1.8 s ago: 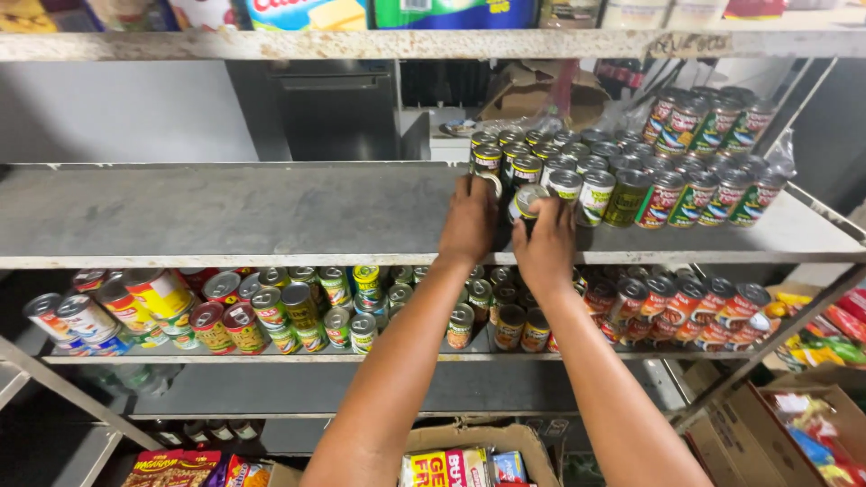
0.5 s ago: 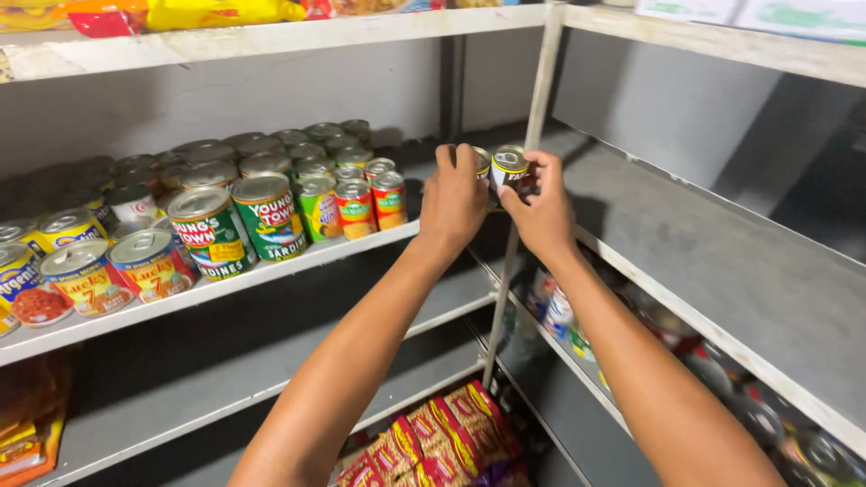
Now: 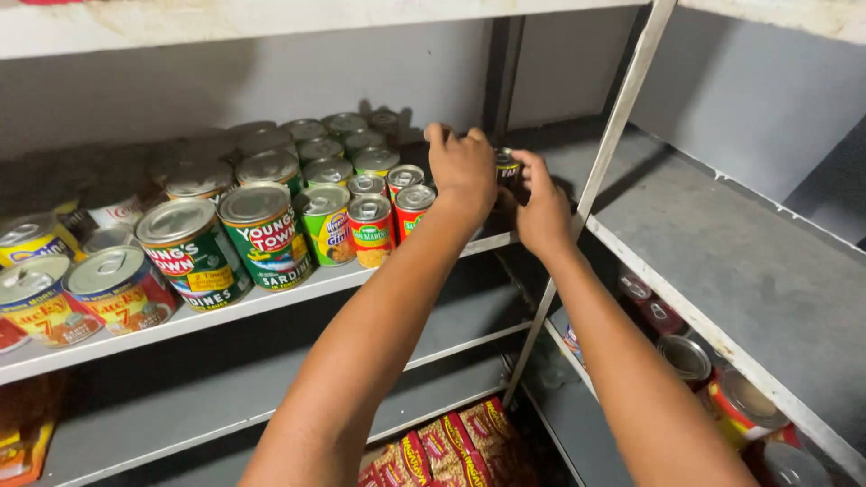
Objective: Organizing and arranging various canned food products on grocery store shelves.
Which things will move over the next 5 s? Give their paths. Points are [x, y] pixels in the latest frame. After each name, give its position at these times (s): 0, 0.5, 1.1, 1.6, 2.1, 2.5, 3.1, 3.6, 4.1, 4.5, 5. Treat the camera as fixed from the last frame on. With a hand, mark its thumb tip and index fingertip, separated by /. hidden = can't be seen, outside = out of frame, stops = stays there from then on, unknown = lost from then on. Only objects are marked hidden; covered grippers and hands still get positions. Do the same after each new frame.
small black Family's sardine can: [454, 165] [402, 144] stops
small black Family's sardine can: [507, 173] [493, 165] [443, 132] [410, 128] stops
left hand: [484, 175]/[469, 154] [487, 180]/[475, 155] [466, 194]/[457, 179] [396, 265]/[386, 248] [370, 316]/[358, 297] [427, 262]/[411, 240] [475, 206]/[458, 182] [636, 329]/[650, 295] unknown
right hand: [498, 191]/[517, 153] [500, 180]/[507, 148] [447, 154]/[456, 116] [448, 174]/[441, 177] [453, 169]/[440, 148] [446, 177]/[425, 155] [459, 171]/[449, 162] [643, 294]/[627, 267] unknown

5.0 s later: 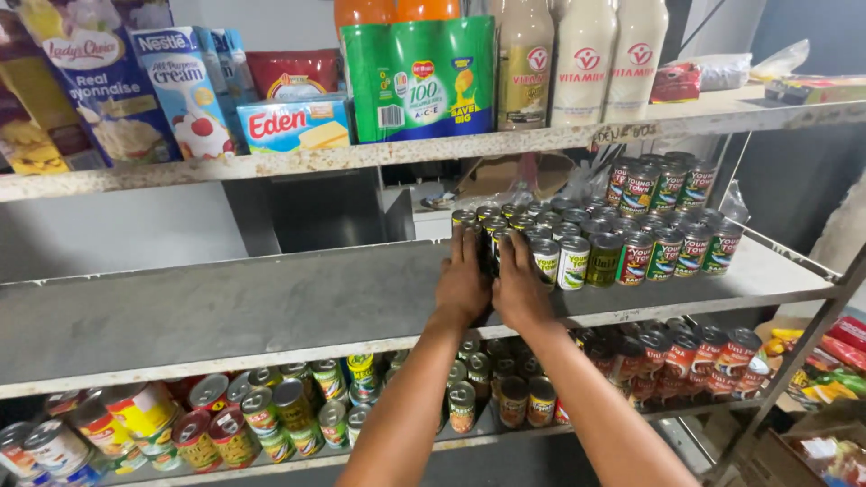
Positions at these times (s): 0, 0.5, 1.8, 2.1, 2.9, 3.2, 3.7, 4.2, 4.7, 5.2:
small black Family's sardine can: [470, 238] [467, 240] [279, 279] [91, 323] outside outside outside outside outside outside
small black Family's sardine can: [505, 248] [507, 249] [305, 275] [100, 316] outside outside outside outside outside outside
left hand: [497, 280]/[468, 225] [478, 275]/[464, 223] [276, 290]/[254, 282] [73, 338]/[37, 333] outside outside outside outside outside outside
right hand: [497, 282]/[504, 237] [498, 277]/[505, 236] [300, 282]/[315, 259] [110, 325]/[125, 295] outside outside outside outside outside outside

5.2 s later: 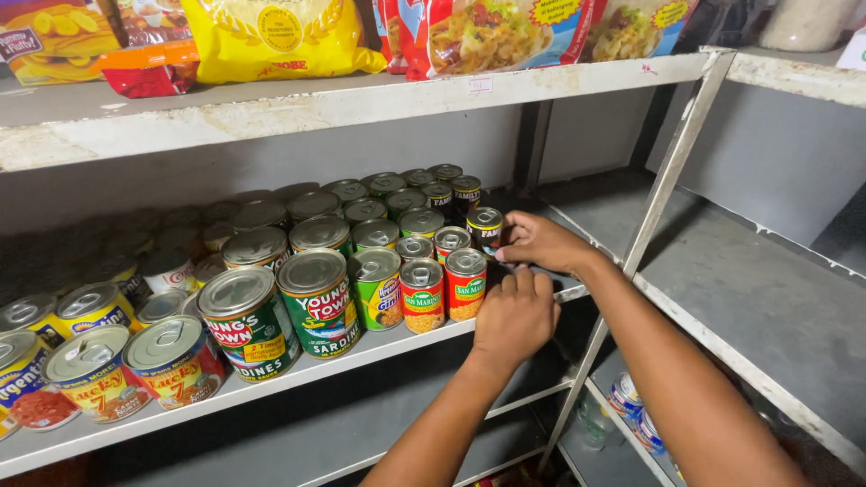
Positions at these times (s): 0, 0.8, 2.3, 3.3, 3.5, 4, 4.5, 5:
small black Family's sardine can: [484, 231] [447, 215] hidden hidden hidden hidden hidden hidden
right hand: [499, 258]/[494, 242] [479, 248]/[471, 229] unknown

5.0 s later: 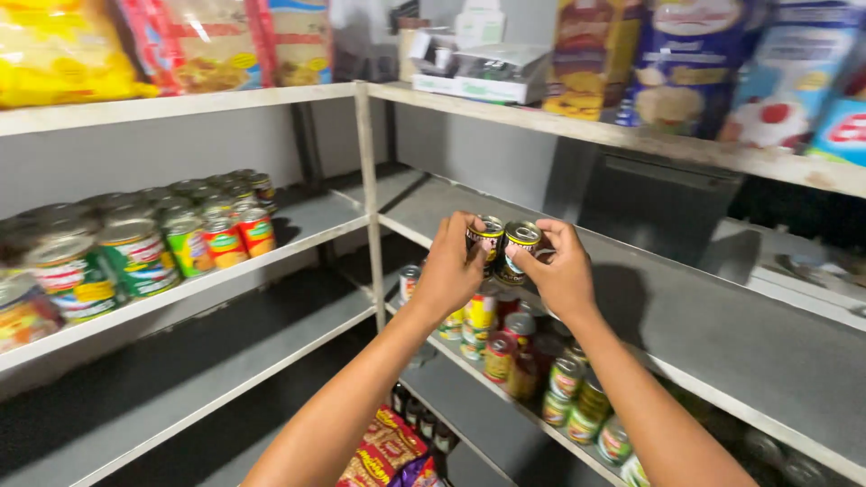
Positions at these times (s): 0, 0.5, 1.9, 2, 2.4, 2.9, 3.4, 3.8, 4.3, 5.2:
small black Family's sardine can: [486, 239] [299, 197] [263, 202] [264, 203] [248, 210] [247, 208] hidden hidden hidden hidden
small black Family's sardine can: [518, 250] [328, 200] [288, 205] [287, 203] [262, 200] [260, 203] [260, 203] hidden hidden hidden
left hand: [484, 244]/[476, 225] [303, 199]/[292, 187] [268, 186]/[256, 176] [262, 183]/[255, 177] [240, 184]/[237, 177] [232, 187]/[232, 186] [334, 196]/[329, 187] [516, 225]/[504, 204] [854, 371]/[839, 339] outside
right hand: [510, 250]/[534, 224] [324, 202]/[340, 181] [287, 206]/[280, 201] [288, 205]/[281, 200] [275, 212]/[277, 208] [287, 215]/[280, 212] [348, 215]/[346, 207] [511, 234]/[515, 217] [862, 378]/outside outside

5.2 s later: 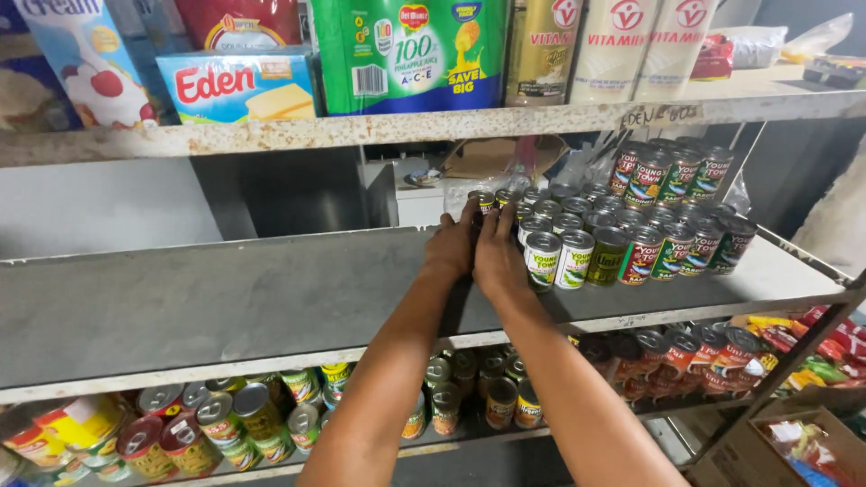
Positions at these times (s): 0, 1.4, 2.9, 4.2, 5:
small black Family's sardine can: [484, 208] [374, 249] outside outside outside
small black Family's sardine can: [506, 206] [409, 247] outside outside outside
left hand: [476, 239]/[472, 196] [384, 253]/[364, 237] outside outside outside
right hand: [485, 253]/[498, 207] [407, 253]/[425, 220] outside outside outside

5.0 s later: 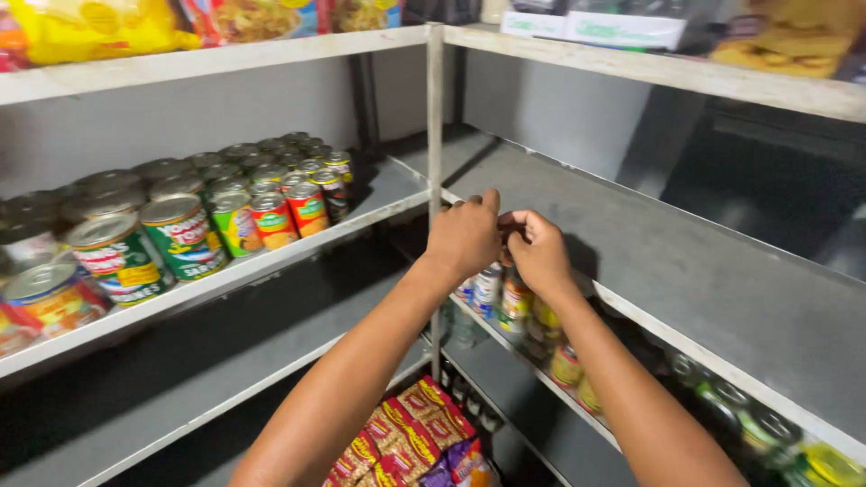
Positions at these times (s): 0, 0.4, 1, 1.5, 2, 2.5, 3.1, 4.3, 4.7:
small black Family's sardine can: outside outside outside outside outside outside [794, 295] [352, 180] [352, 180]
left hand: [492, 229]/[487, 209] [770, 328]/[766, 298] outside outside outside outside [765, 283]/[755, 249] [362, 229]/[358, 222] [363, 228]/[357, 220]
right hand: [509, 231]/[500, 223] [781, 325]/[776, 312] outside outside outside outside [731, 302]/[795, 265] [363, 194]/[374, 168] [363, 202]/[371, 174]

